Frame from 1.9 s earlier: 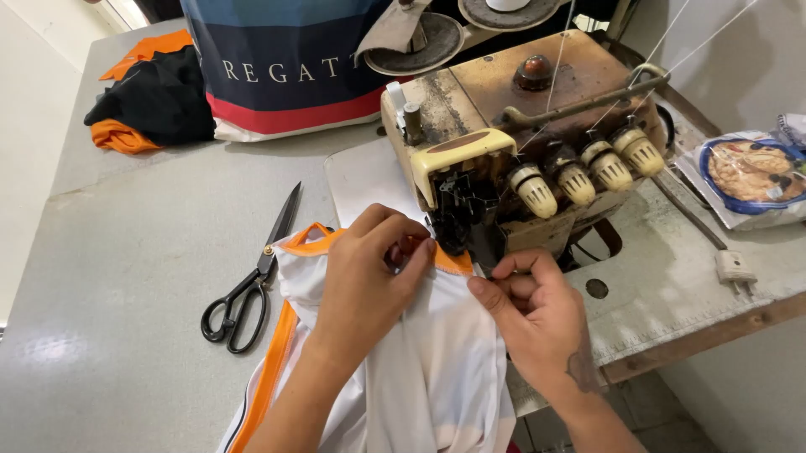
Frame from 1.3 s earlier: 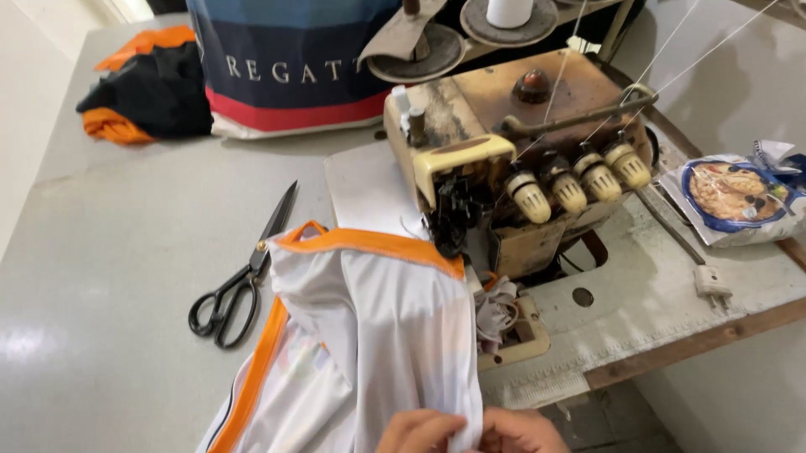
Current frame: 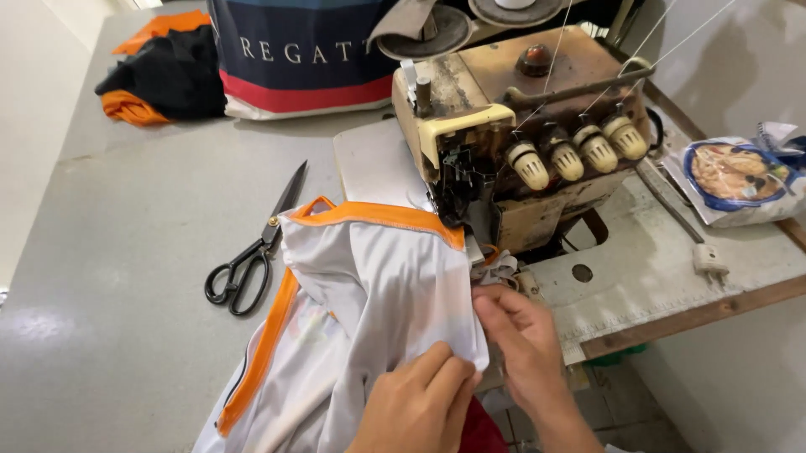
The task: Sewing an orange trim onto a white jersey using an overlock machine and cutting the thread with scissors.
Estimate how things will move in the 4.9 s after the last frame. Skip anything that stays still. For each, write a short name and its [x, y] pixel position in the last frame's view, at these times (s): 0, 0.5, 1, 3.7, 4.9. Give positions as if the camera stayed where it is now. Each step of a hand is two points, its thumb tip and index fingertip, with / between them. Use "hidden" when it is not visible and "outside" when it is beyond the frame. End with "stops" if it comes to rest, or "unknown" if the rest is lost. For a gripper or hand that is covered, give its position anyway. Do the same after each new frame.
white jersey with orange trim: [359, 321] [354, 300] [361, 300] [316, 311] [331, 280]
left hand: [473, 369]/[457, 386] [484, 277]/[467, 241] [519, 310]/[481, 239] [201, 275]/[154, 227] [424, 191]/[424, 167]
right hand: [477, 301]/[467, 300] [483, 326]/[472, 304] [502, 353]/[517, 354] unknown

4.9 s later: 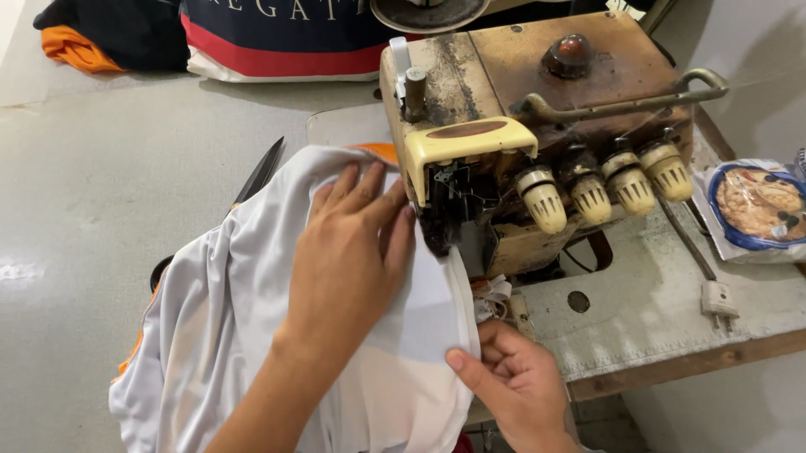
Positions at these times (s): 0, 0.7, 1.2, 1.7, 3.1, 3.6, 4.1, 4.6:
white jersey with orange trim: [283, 308] [319, 284] [283, 314] [295, 328] [305, 311] [302, 313] [294, 307] [285, 307]
large black tailor scissors: [236, 208] hidden hidden hidden hidden [185, 206] [145, 187] [145, 187]
left hand: [406, 211]/[410, 179] [422, 366]/[413, 379] [287, 435]/outside outside [285, 159]/[297, 112] [198, 236]/[194, 202] [168, 315]/[170, 289] [420, 285]/[421, 249]
right hand: [453, 356]/[456, 355] [445, 418]/[449, 411] outside [470, 351]/[465, 396] [458, 314]/[469, 327] [462, 375]/[465, 365] [483, 403]/[490, 394] [471, 402]/[484, 385]

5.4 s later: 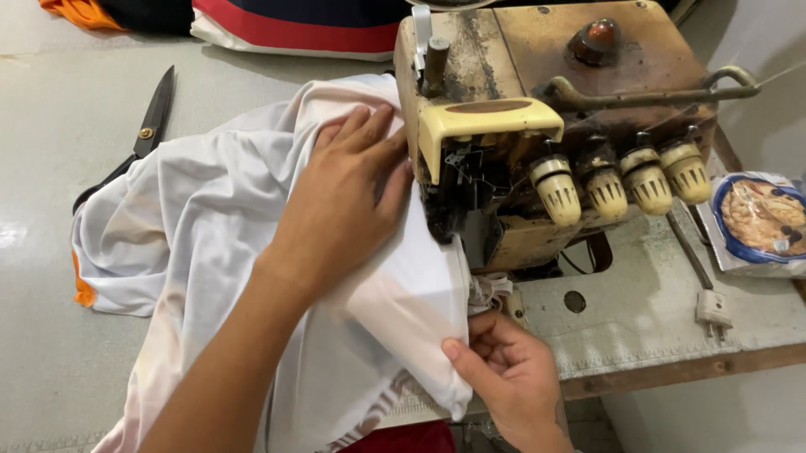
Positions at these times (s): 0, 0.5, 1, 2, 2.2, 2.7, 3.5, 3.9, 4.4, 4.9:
white jersey with orange trim: [258, 245] [295, 266] [269, 260] [234, 268] [235, 267] [245, 261] [223, 214] [161, 233] [283, 302] [288, 288]
left hand: [414, 165]/[419, 138] [373, 97]/[375, 71] [199, 372]/[205, 354] [402, 287]/[391, 252] [403, 287]/[393, 254] [409, 281]/[406, 225] [398, 164]/[398, 117] [283, 186]/[275, 144] outside outside/[415, 436]
right hand: [449, 348]/[453, 341] [444, 309]/[452, 314] [464, 338]/[467, 332] [445, 358]/[447, 370] [440, 358]/[445, 371] [447, 369]/[450, 396] [435, 260]/[456, 315] [501, 320]/[494, 357] outside/[357, 400] [437, 440]/[438, 421]

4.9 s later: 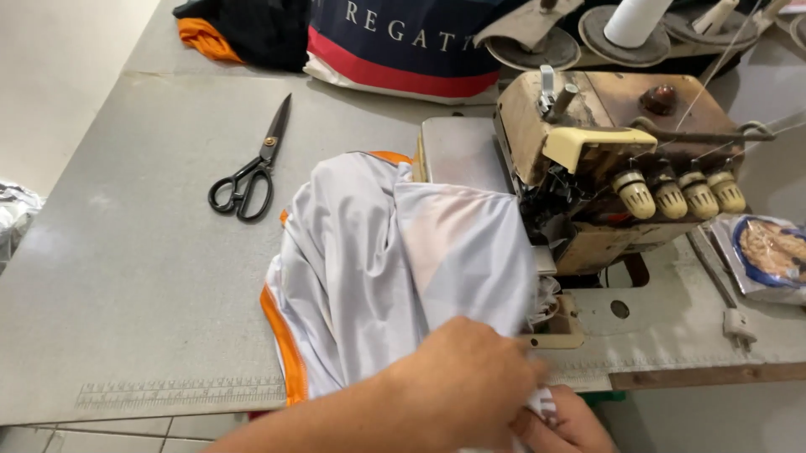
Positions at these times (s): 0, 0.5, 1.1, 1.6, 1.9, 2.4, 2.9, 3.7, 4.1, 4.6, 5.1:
white jersey with orange trim: [397, 271] [439, 289] [400, 235] [388, 237] [382, 250] [430, 277] [421, 254] [429, 261] [422, 265] [414, 280] [419, 273]
left hand: [515, 416]/[524, 387] [385, 141]/[407, 124] [459, 320]/[484, 306] [456, 333]/[481, 310] [437, 326]/[460, 320] [500, 228]/[507, 213] [551, 237]/[542, 243] [612, 303]/[557, 235] [617, 311]/[564, 232] [609, 328]/[579, 231] [591, 346]/[570, 261]
right hand: [515, 416]/[512, 403] [555, 379]/[560, 384] [498, 363]/[492, 356] [482, 368]/[479, 362] [451, 361]/[461, 353] [504, 370]/[502, 379] [509, 352]/[493, 335] [523, 349]/[513, 360] [521, 352]/[519, 369] [538, 356]/[525, 351] [540, 357]/[529, 364]

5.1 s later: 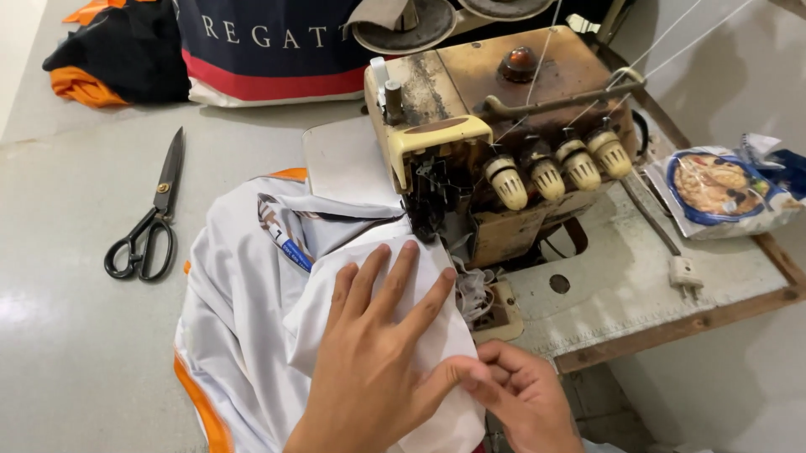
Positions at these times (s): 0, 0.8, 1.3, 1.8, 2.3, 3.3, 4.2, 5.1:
white jersey with orange trim: [309, 315] [308, 307] [322, 301] [329, 279] [329, 299] [270, 297] [279, 281] [272, 274]
left hand: [482, 365]/[452, 273] [435, 282]/[421, 261] [407, 213]/[403, 185] [379, 141]/[377, 119] [274, 413]/[249, 384] [382, 281]/[384, 261] [387, 181]/[383, 153] [394, 196]/[370, 174]
right hand: [467, 366]/[463, 373] [466, 362]/[473, 371] [464, 364]/[469, 366] [447, 302]/[450, 301] [408, 373]/[411, 364] [466, 372]/[460, 367] [444, 335]/[448, 337] [451, 356]/[437, 353]

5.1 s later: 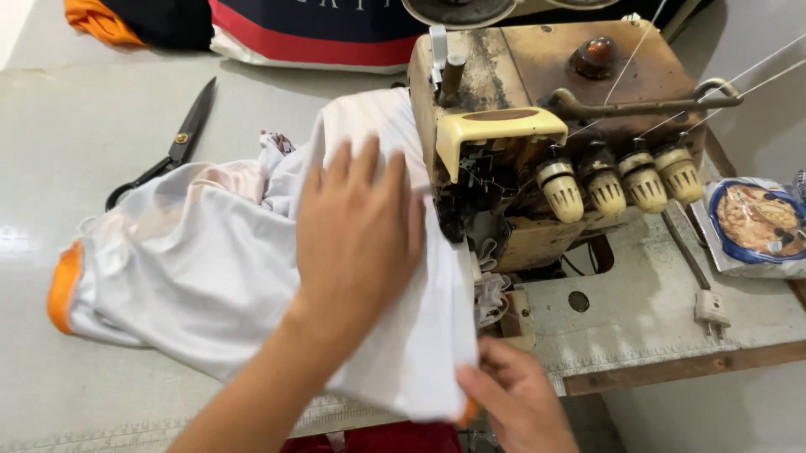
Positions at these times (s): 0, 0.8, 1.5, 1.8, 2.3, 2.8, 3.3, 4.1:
white jersey with orange trim: [277, 258] [298, 261] [299, 221] [298, 219] [300, 235] [297, 222] [277, 225] [283, 205]
left hand: [426, 191]/[402, 162] [440, 212]/[436, 166] [433, 120]/[425, 81] [434, 202]/[430, 214] [466, 265]/[468, 248] [451, 260]/[469, 243] [450, 289]/[457, 254] [436, 218]/[448, 184]
right hand: [459, 372]/[441, 363] [476, 389]/[475, 401] [465, 276]/[466, 300] [465, 257]/[475, 301] [493, 261]/[482, 230] [490, 238]/[481, 232] [491, 284]/[476, 253] [482, 281]/[485, 254]

